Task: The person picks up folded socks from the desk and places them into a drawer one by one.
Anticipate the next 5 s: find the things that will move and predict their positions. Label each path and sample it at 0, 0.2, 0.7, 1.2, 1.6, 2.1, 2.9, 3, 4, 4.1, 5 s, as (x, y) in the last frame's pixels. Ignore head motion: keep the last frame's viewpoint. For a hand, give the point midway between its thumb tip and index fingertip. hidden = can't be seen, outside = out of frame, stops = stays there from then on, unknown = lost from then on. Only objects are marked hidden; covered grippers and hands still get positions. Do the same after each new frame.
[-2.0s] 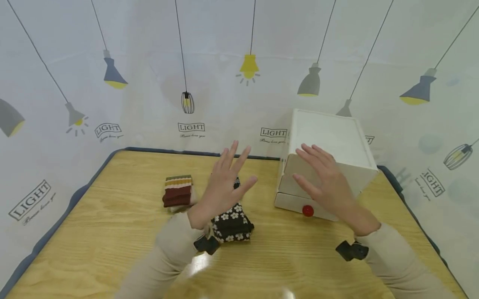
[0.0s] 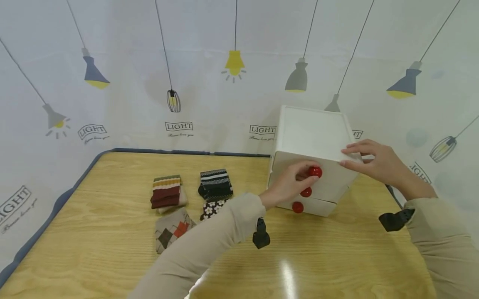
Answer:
white drawer with red knob: (315, 173) (315, 173) (315, 175) (316, 191) (318, 211) (319, 223) stops
left hand: (316, 171) (316, 171) (316, 174) (316, 195) (317, 218) (318, 231) (241, 220) (231, 215) (180, 214) stops

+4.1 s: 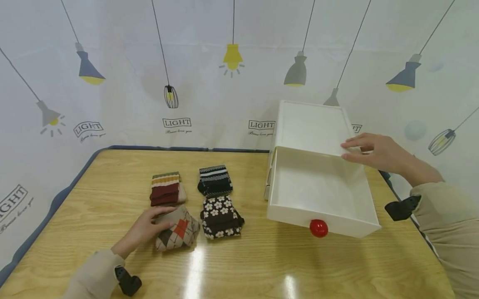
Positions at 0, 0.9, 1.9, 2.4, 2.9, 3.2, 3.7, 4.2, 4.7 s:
beige argyle folded socks: (177, 229) (178, 233) (178, 211) (225, 179) (290, 167) (318, 175) (336, 188) (342, 193) (338, 198)
left hand: (179, 211) (180, 215) (183, 193) (224, 160) (290, 149) (319, 157) (339, 166) (341, 171) (339, 177)

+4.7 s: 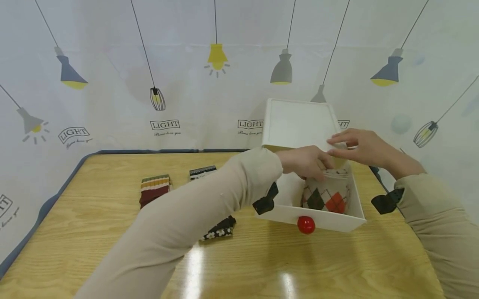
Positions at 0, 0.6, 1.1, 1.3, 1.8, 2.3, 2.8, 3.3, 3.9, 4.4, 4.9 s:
dark floral folded socks: (219, 229) (219, 229) (219, 229) (219, 229) (219, 229) (219, 229) (205, 218) (206, 220) (208, 223) (201, 193) (251, 163)
left hand: (325, 173) (318, 160) (274, 159) (251, 154) (210, 178) (205, 203) (204, 204) (205, 207) (209, 207) (200, 178) (249, 152)

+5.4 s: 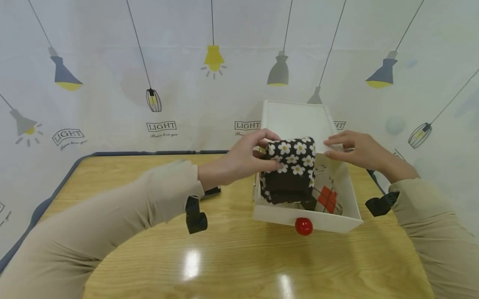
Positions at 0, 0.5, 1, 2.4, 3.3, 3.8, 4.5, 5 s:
white drawer with red knob: (305, 216) (305, 216) (305, 216) (305, 216) (305, 216) (306, 217) (304, 191) (301, 170)
dark floral folded socks: (289, 170) (289, 182) (284, 182) (281, 176) (281, 176) (281, 176) (281, 176) hidden
left hand: (280, 155) (285, 168) (287, 163) (308, 206) (298, 227) (306, 225) (305, 195) (302, 169)

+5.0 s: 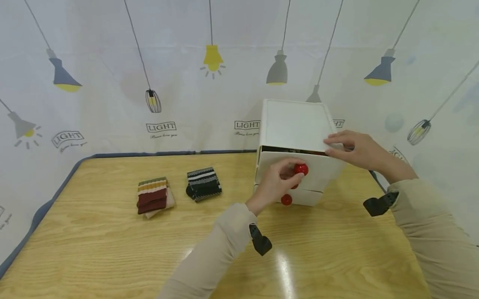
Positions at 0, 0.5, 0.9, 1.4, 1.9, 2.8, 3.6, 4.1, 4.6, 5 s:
white drawer with red knob: (295, 185) (295, 185) (295, 185) (295, 185) (293, 184) (296, 226) (296, 234) stops
left hand: (302, 168) (301, 163) (297, 165) (289, 182) (295, 182) (298, 233) (281, 243) (192, 187) (162, 177) (156, 181)

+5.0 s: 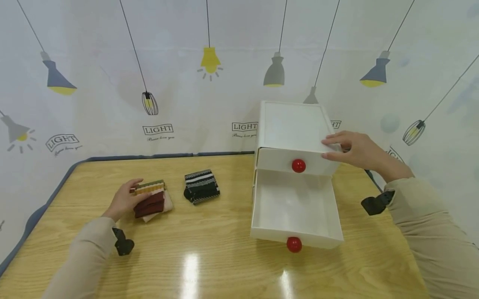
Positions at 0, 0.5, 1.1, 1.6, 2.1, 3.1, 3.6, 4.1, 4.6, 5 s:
maroon striped folded socks: (151, 200) (151, 201) (153, 201) (152, 201) (160, 196) (287, 207) (301, 207) (301, 200) (298, 204) (298, 206)
left hand: (153, 183) (151, 184) (157, 187) (154, 187) (157, 182) (278, 185) (294, 185) (291, 180) (289, 183) (290, 184)

